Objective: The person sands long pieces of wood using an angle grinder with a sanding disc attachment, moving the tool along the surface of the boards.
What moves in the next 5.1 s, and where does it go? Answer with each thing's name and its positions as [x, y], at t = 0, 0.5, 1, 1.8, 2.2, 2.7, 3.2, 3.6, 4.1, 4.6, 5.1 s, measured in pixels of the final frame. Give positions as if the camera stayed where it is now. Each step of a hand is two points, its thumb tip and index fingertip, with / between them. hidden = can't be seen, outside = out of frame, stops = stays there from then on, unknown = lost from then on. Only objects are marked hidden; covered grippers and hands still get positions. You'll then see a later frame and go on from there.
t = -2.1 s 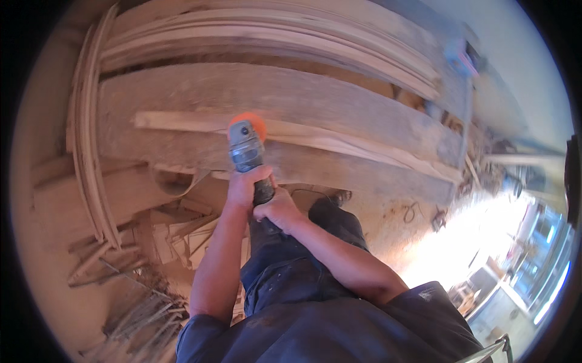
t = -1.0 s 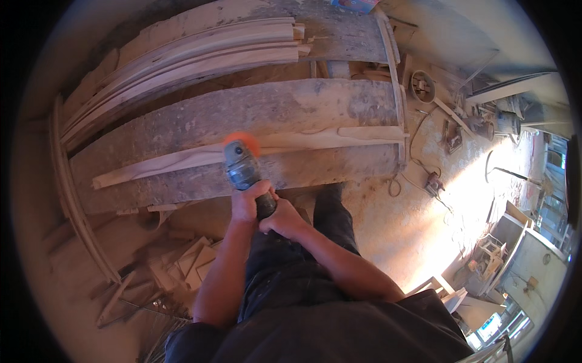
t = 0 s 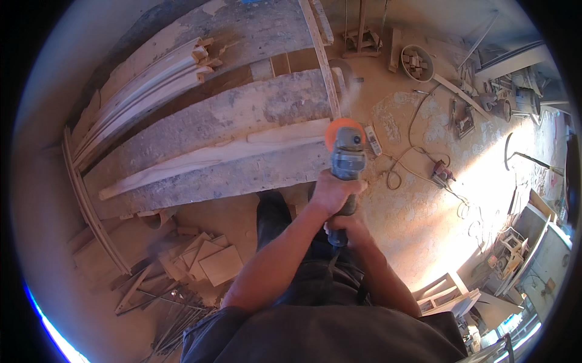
grey angle grinder with orange disc: [346, 176] [327, 168] [322, 164] [180, 199] [237, 184] [299, 176] [312, 178] [388, 161] [333, 164] [368, 161] [358, 159]
long wooden rail with mortise slots: [223, 153] [223, 153] [223, 153] [223, 153] [223, 153] [234, 152] [242, 148] [262, 141] [255, 143] [250, 146] [250, 146]
left hand: [356, 185]/[351, 183] [341, 177]/[338, 178] [338, 175]/[335, 173] [189, 199]/[195, 200] [242, 193]/[247, 187] [181, 175]/[175, 155] [183, 174]/[180, 158] [202, 170]/[200, 151] [196, 171]/[195, 150] [266, 180]/[256, 159] [372, 177]/[365, 177]
right hand: [329, 222]/[330, 209] [320, 218]/[323, 211] [319, 216]/[318, 203] [199, 234]/[202, 226] [245, 228]/[245, 219] [286, 220]/[290, 211] [303, 224]/[308, 211] [373, 193]/[368, 185] [322, 209]/[324, 197] [357, 202]/[352, 194] [347, 205]/[345, 184]

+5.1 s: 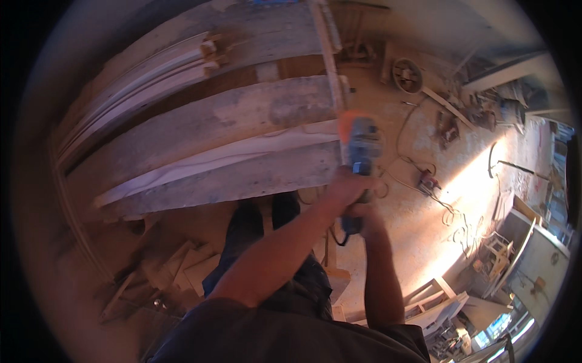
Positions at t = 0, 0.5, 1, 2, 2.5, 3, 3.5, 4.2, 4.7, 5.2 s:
grey angle grinder with orange disc: [360, 165] [287, 174] [163, 198] [148, 203] [279, 188] [288, 188] [333, 197] [329, 228] [310, 231] [163, 197]
long wooden rail with mortise slots: [236, 152] [236, 152] [236, 152] [236, 152] [254, 154] [246, 151] [249, 150] [249, 159] [228, 151] [215, 149]
left hand: [374, 182]/[366, 182] [304, 191]/[299, 190] [169, 203]/[170, 201] [154, 215]/[157, 209] [192, 187]/[181, 166] [207, 171]/[202, 147] [200, 171]/[203, 150] [188, 185]/[188, 172] [171, 177]/[174, 162] [160, 202]/[169, 199]
right hand: [351, 210]/[347, 190] [290, 226]/[288, 209] [180, 233]/[180, 223] [158, 241]/[160, 232] [261, 225]/[262, 218] [267, 230]/[272, 215] [307, 232]/[305, 221] [303, 257]/[301, 241] [291, 263]/[293, 244] [173, 238]/[176, 226]

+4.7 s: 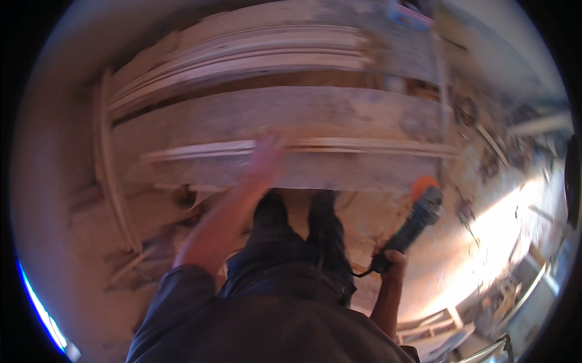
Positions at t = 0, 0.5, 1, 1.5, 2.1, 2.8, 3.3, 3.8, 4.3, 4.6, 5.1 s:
grey angle grinder with orange disc: [409, 227] [270, 171] [168, 175] [161, 175] [190, 180] [301, 184] [190, 180] [160, 176] [224, 179] [307, 183] [284, 179]
left hand: [276, 154]/[284, 139] [277, 175]/[282, 175] [169, 172]/[173, 173] [160, 171]/[164, 173] [193, 179]/[197, 180] [312, 193]/[309, 193] [194, 175]/[196, 178] [160, 171]/[165, 171] [230, 176]/[236, 179] [322, 185]/[323, 188] [296, 178]/[301, 182]
right hand: [390, 255]/[389, 239] [271, 217]/[272, 205] [175, 203]/[180, 192] [169, 204]/[174, 191] [195, 215]/[201, 199] [293, 233]/[295, 219] [200, 212]/[202, 204] [170, 202]/[173, 197] [234, 215]/[237, 202] [313, 228]/[315, 216] [300, 222]/[300, 212]

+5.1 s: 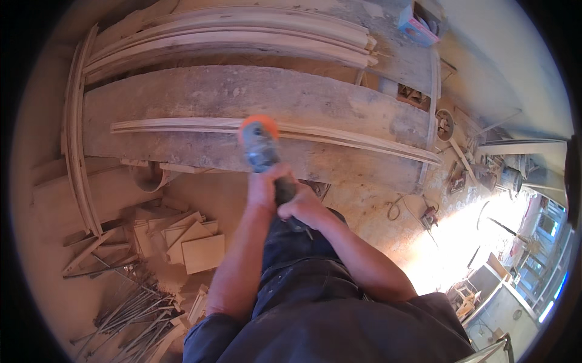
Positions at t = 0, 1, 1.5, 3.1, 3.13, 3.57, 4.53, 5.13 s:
grey angle grinder with orange disc: [268, 165] [403, 182] [413, 185] [319, 172] [306, 171] [302, 170] [217, 149] [117, 154]
left hand: [283, 166]/[286, 171] [417, 193]/[413, 193] [424, 194]/[420, 196] [336, 180]/[335, 182] [322, 176]/[322, 178] [322, 175]/[319, 176] [220, 146]/[226, 151] [114, 145]/[119, 146]
right hand: [281, 213]/[281, 203] [398, 226]/[394, 212] [410, 227]/[405, 212] [327, 224]/[324, 208] [317, 221]/[315, 206] [315, 219]/[311, 205] [230, 196]/[230, 185] [129, 166]/[137, 151]

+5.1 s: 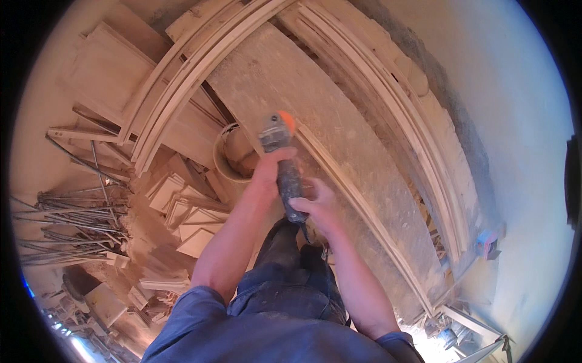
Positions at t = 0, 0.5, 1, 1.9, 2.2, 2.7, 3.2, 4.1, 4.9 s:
grey angle grinder with orange disc: [284, 163] [259, 228] [292, 235] [315, 189] [299, 165] [356, 252] [370, 274] [344, 237] [343, 239]
long wooden rail with mortise slots: [356, 200] [348, 221] [356, 208] [352, 221] stops
left hand: [291, 154]/[293, 159] [268, 223]/[268, 225] [304, 232]/[302, 232] [321, 198]/[318, 195] [312, 175]/[310, 179] [361, 265]/[359, 261] [371, 285]/[368, 282] [353, 254]/[351, 251] [354, 257]/[351, 252]
right hand: [301, 202]/[308, 186] [361, 247]/[374, 236] [367, 238]/[381, 224] [308, 206]/[302, 200] [297, 185]/[293, 182] [343, 268]/[340, 260] [356, 288]/[352, 281] [335, 260]/[331, 255] [334, 264]/[329, 258]

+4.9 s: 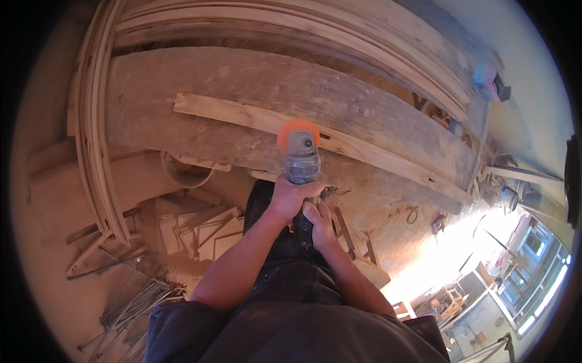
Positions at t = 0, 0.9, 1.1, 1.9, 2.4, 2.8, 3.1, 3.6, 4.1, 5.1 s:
grey angle grinder with orange disc: [303, 176] [201, 134] [214, 144] [298, 169] [401, 203] [351, 185] [376, 191] [427, 214] [405, 200] [450, 219]
left hand: [326, 189]/[321, 186] [211, 129]/[214, 130] [220, 139]/[223, 138] [316, 173]/[315, 173] [409, 214]/[403, 210] [367, 195]/[367, 197] [389, 202]/[388, 203] [432, 223]/[429, 220] [417, 207]/[416, 209] [456, 230]/[454, 227]
right hand: [311, 208]/[307, 203] [208, 149]/[212, 153] [216, 161]/[218, 164] [302, 191]/[298, 182] [395, 225]/[386, 223] [358, 212]/[350, 201] [380, 217]/[371, 207] [423, 235]/[415, 228] [406, 220]/[396, 214] [449, 238]/[442, 232]

